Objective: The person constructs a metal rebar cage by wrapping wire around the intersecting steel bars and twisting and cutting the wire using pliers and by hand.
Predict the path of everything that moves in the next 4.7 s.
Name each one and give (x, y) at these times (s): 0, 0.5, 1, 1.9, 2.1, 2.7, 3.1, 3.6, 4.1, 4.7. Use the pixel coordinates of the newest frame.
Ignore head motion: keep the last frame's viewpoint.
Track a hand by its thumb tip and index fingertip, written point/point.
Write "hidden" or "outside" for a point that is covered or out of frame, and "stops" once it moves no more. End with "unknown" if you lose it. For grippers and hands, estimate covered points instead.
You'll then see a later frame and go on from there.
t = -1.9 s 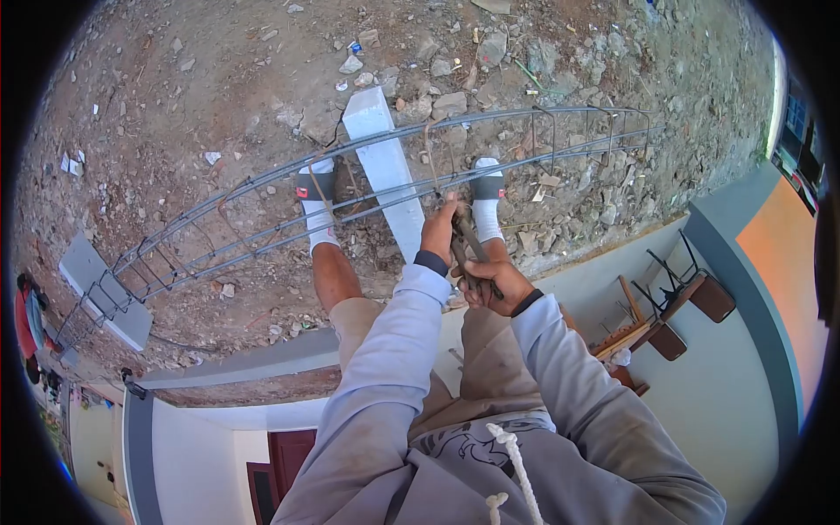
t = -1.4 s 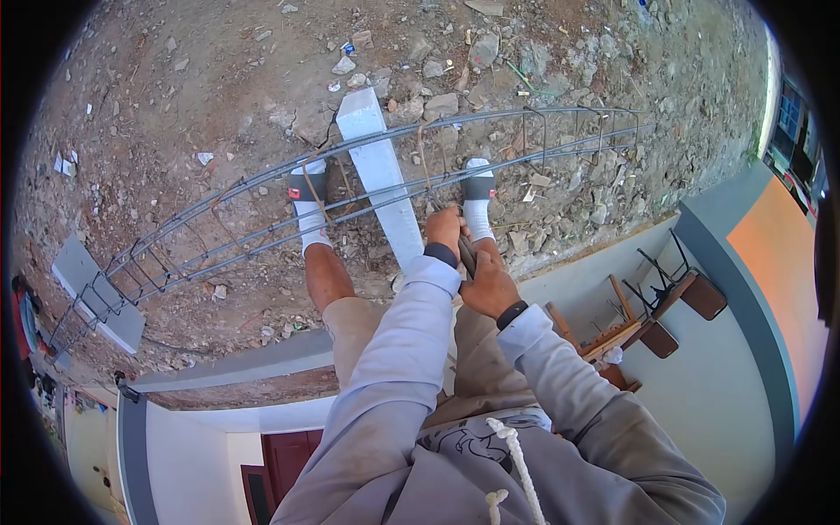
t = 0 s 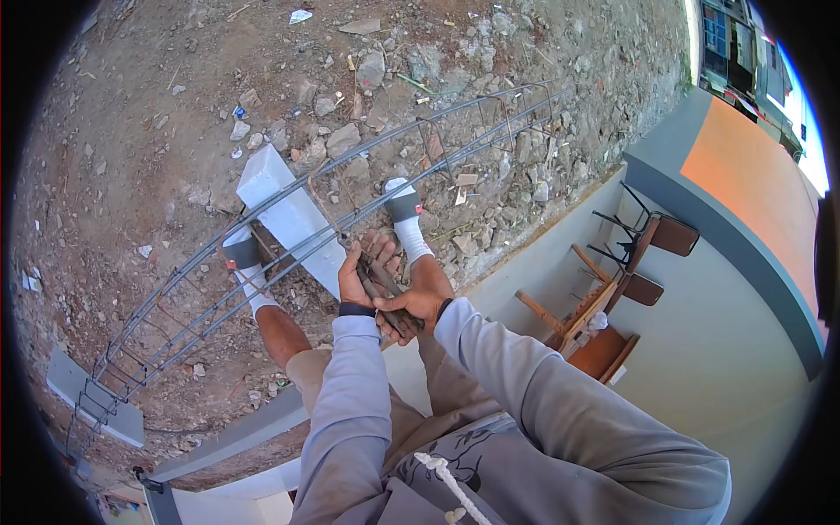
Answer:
dark metal pliers: (382, 289) (387, 291) (385, 288) (385, 276) (369, 296) (425, 254) (472, 204) (452, 197) (480, 200) (481, 202)
left hand: (356, 239)/(373, 234) (361, 234)/(362, 254) (357, 239)/(367, 241) (358, 240)/(364, 244) (352, 253)/(355, 260) (341, 232)/(333, 237) (420, 169)/(405, 170) (418, 164)/(405, 165) (424, 179)/(414, 178) (429, 180)/(417, 177)
right hand: (375, 301)/(380, 322) (389, 314)/(399, 312) (376, 301)/(386, 319) (390, 306)/(399, 287) (363, 316)/(360, 318) (417, 274)/(414, 276) (468, 217)/(466, 216) (450, 219)/(449, 216) (475, 216)/(473, 211) (475, 221)/(474, 213)

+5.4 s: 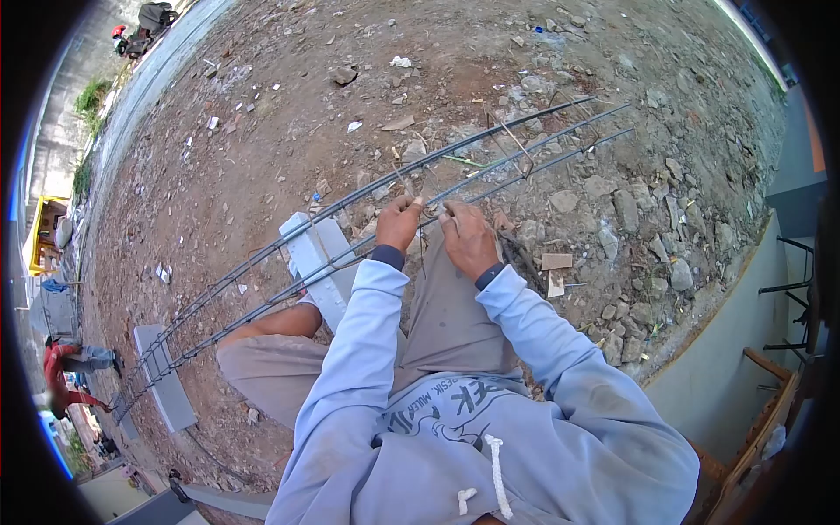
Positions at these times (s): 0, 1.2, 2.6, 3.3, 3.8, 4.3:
thin tie wire: hidden (430, 221) (433, 210) (431, 207) stops
left hand: (418, 200)/(418, 206) (430, 220)/(415, 219) (428, 202)/(419, 204) (427, 201)/(420, 201) stops
right hand: (447, 217)/(450, 205) (437, 230)/(433, 227) (434, 222)/(435, 216) (430, 224)/(435, 217) (430, 225)/(435, 221) (423, 215)/(434, 218)

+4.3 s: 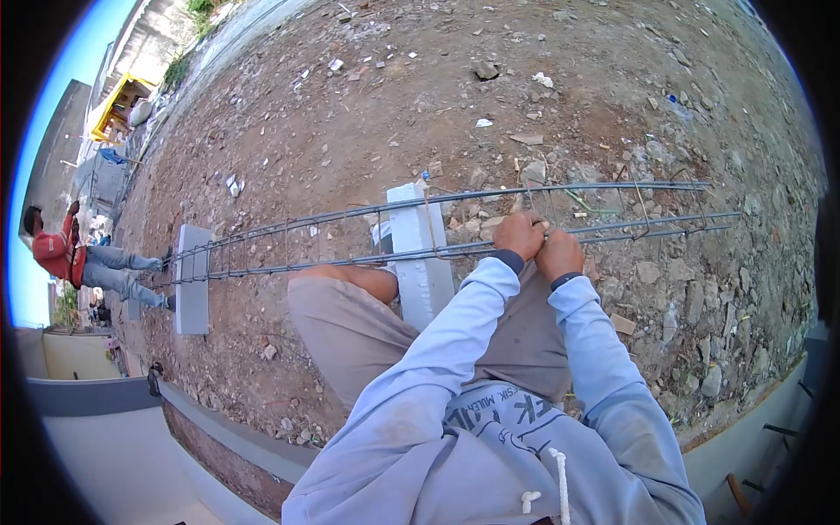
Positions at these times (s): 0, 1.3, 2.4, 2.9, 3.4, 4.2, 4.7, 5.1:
left hand: (544, 226)/(539, 222) (525, 248)/(535, 241) (532, 245)/(526, 238) (533, 249)/(528, 248) (536, 247)/(528, 246) (532, 249)/(533, 241) (537, 253)/(534, 234) (537, 245)/(532, 235)
right hand: (542, 239)/(550, 245) (546, 246)/(550, 248) (546, 237)/(550, 241) (543, 241)/(549, 246) (546, 239)/(549, 237) (546, 246)/(544, 239) (545, 233)/(543, 230) (544, 228)/(541, 226)

